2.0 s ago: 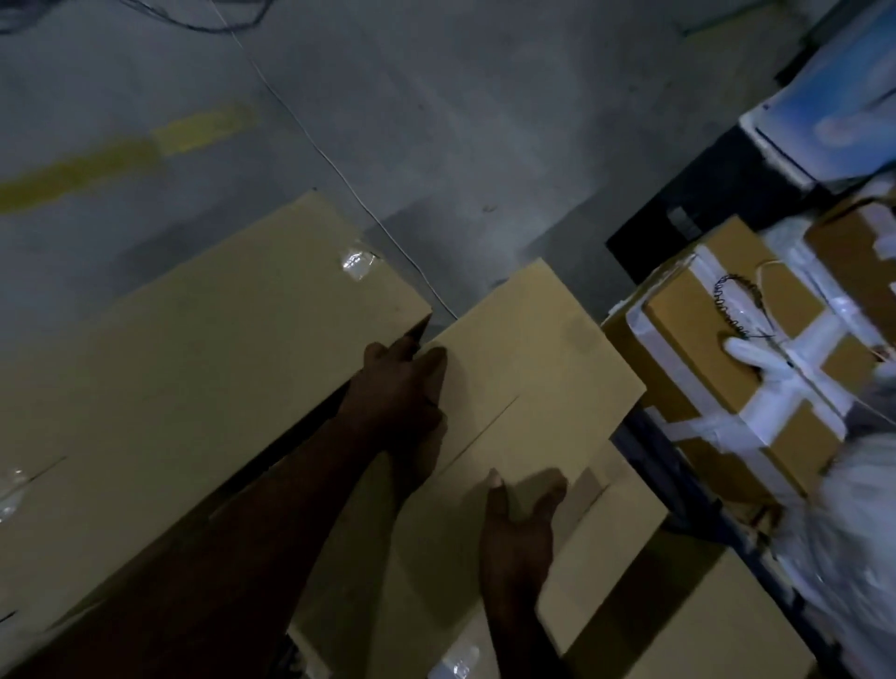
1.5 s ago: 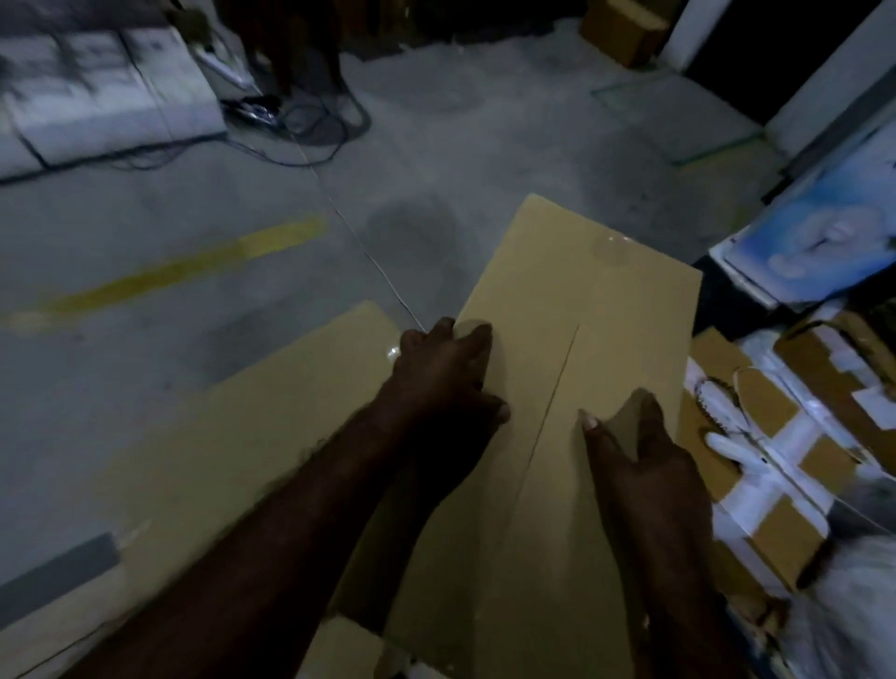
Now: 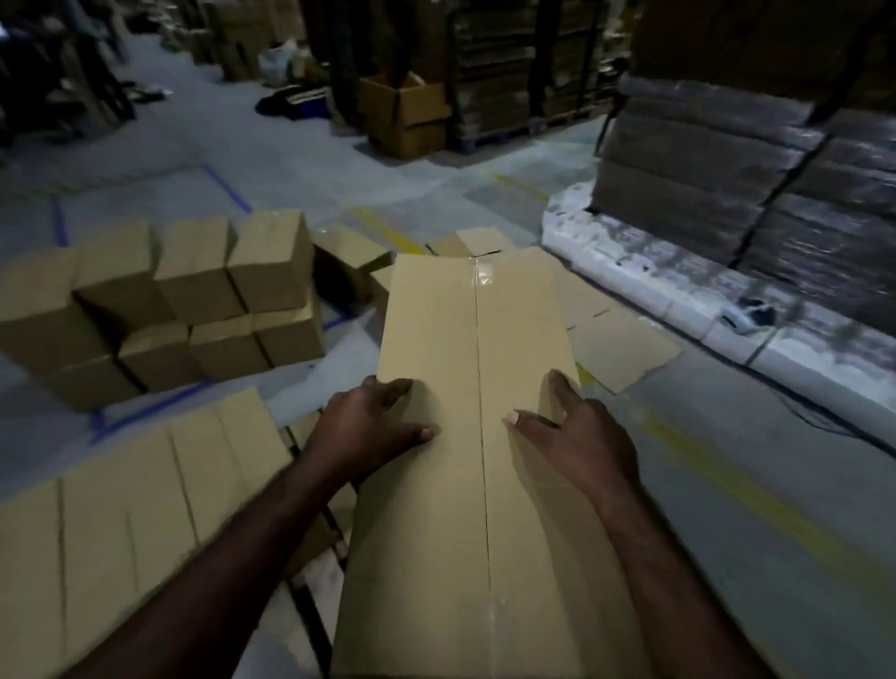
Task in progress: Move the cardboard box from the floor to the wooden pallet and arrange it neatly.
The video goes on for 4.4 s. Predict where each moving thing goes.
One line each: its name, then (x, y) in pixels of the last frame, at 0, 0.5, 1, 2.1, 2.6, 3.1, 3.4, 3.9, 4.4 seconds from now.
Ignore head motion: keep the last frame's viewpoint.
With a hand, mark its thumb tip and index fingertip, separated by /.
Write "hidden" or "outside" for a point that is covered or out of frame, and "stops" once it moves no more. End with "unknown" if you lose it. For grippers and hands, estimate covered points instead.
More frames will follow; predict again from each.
long taped cardboard box: (483, 455) (367, 393) (337, 409) (324, 425) stops
left hand: (439, 425)/(414, 375) (328, 398)/(318, 376) (306, 420)/(299, 407) (314, 462)/(300, 446) (325, 508)/(312, 479) stops
right hand: (511, 410)/(557, 368) (385, 375)/(412, 349) (349, 394)/(364, 373) (341, 415)/(361, 393) (344, 416)/(367, 405) (345, 416)/(367, 407) (344, 418)/(368, 410) (345, 417)/(368, 404) (342, 427)/(356, 406)

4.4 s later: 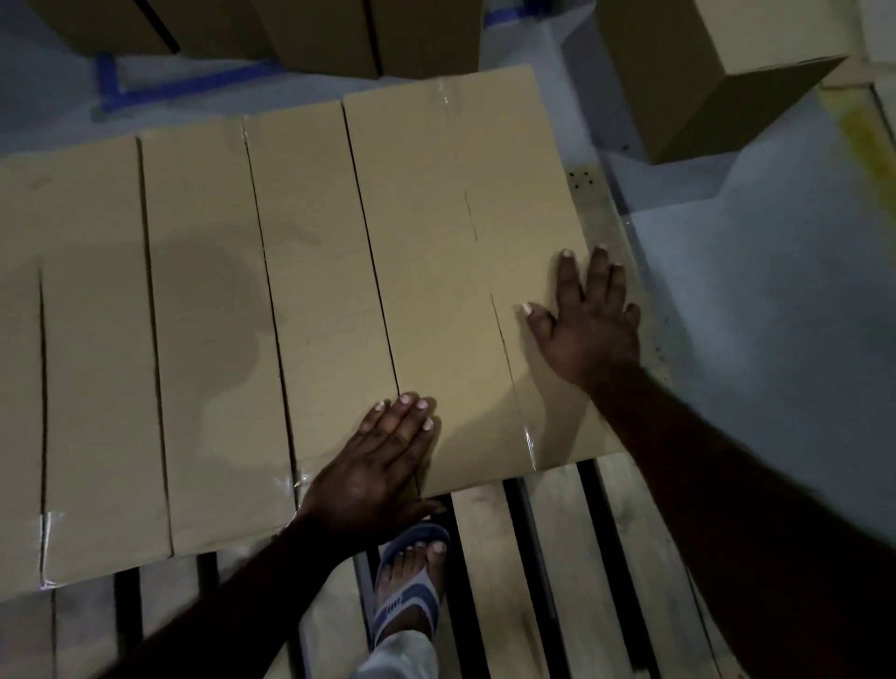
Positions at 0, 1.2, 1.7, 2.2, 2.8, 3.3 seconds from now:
long taped cardboard box: (487, 280) (447, 315) stops
left hand: (442, 495)/(426, 417) outside outside outside unknown
right hand: (530, 301)/(573, 251) outside unknown

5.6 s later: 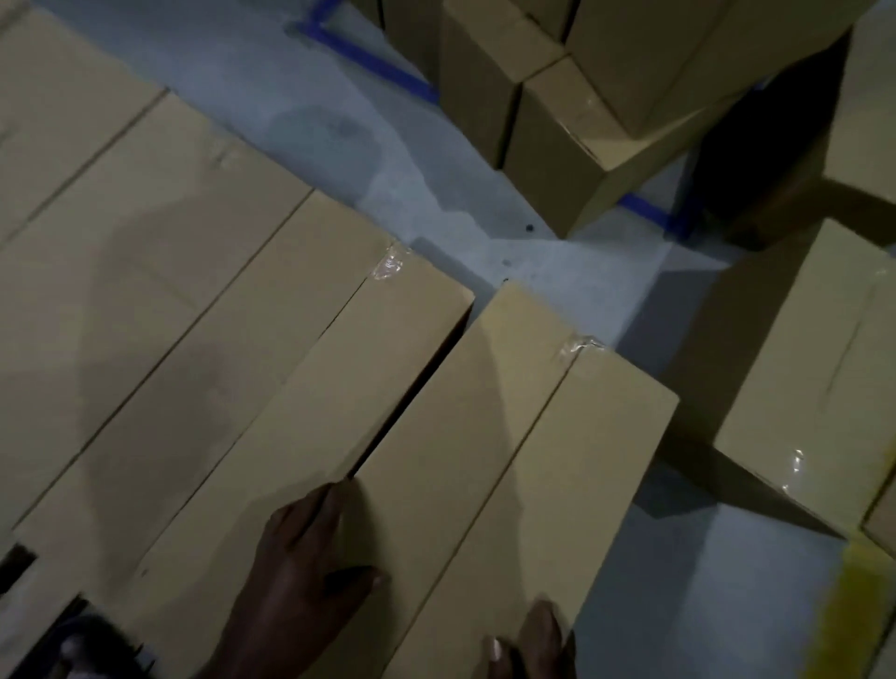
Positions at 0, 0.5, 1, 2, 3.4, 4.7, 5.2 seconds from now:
long taped cardboard box: hidden hidden hidden (420, 571) (411, 573) (450, 534) (482, 540)

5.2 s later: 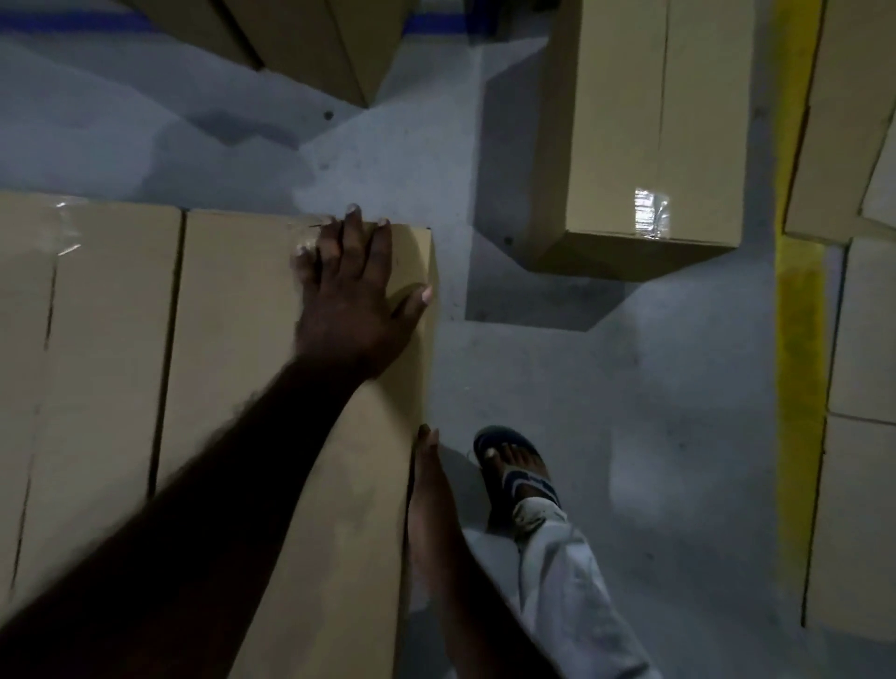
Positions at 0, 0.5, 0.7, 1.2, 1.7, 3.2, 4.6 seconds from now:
long taped cardboard box: (301, 448) (295, 455) (285, 460) (283, 430) (275, 516) hidden hidden
left hand: (424, 294)/(377, 232) (388, 351)/(351, 295) (322, 453)/(271, 405) (166, 618)/(92, 655) outside/(90, 671) outside outside

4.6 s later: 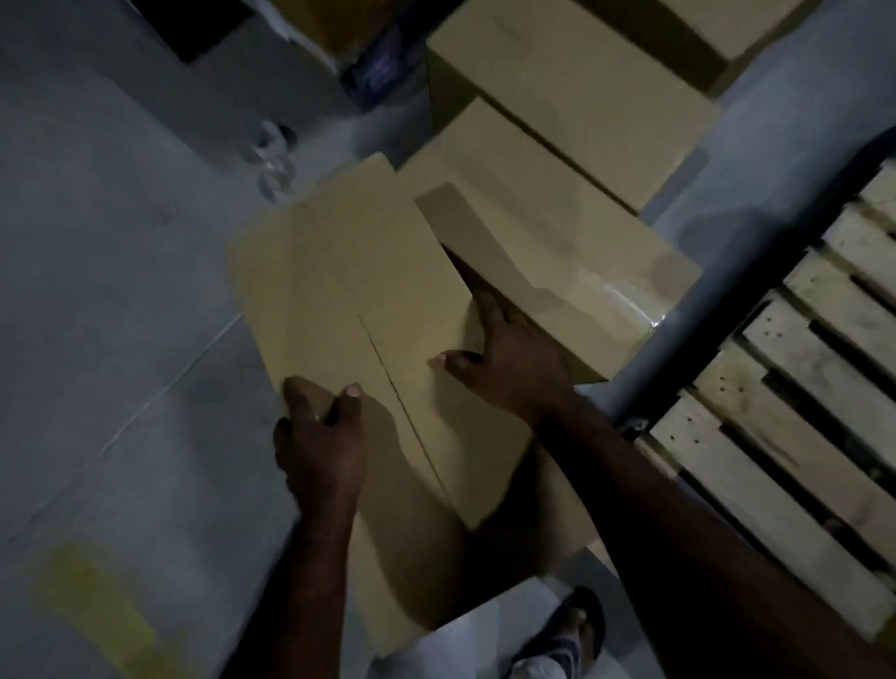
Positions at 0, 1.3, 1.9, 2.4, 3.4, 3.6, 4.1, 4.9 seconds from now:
long taped cardboard box: (399, 399) hidden hidden hidden outside outside outside outside

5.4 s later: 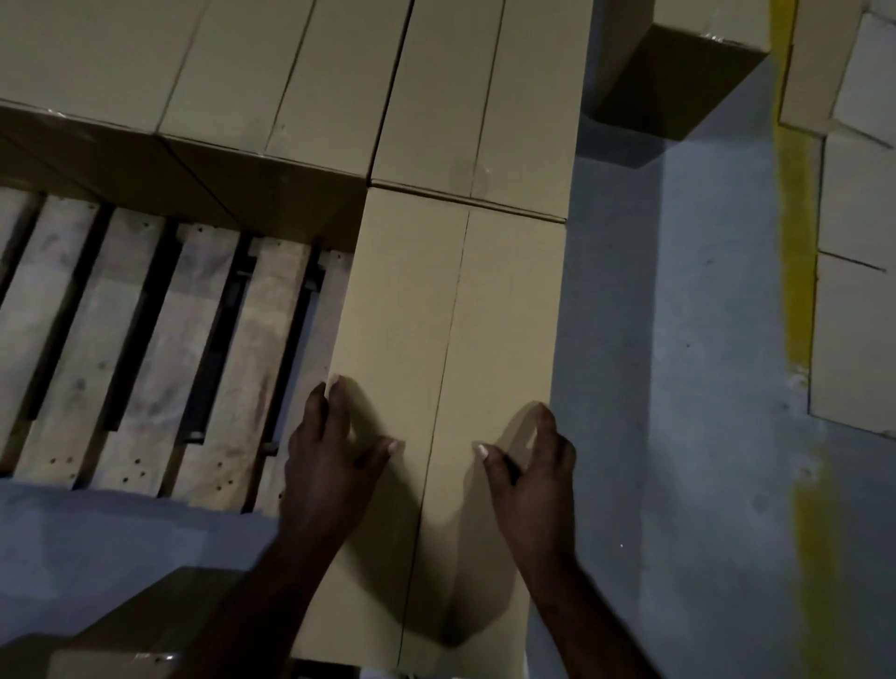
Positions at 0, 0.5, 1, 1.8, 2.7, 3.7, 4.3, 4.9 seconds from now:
long taped cardboard box: (434, 427) (438, 409) (468, 367) stops
left hand: (397, 443)/(338, 375) (368, 508)/(299, 451) (177, 657)/(148, 629) outside outside unknown
right hand: (483, 443)/(542, 408) (484, 482)/(535, 433) (273, 611)/(290, 550) outside outside unknown

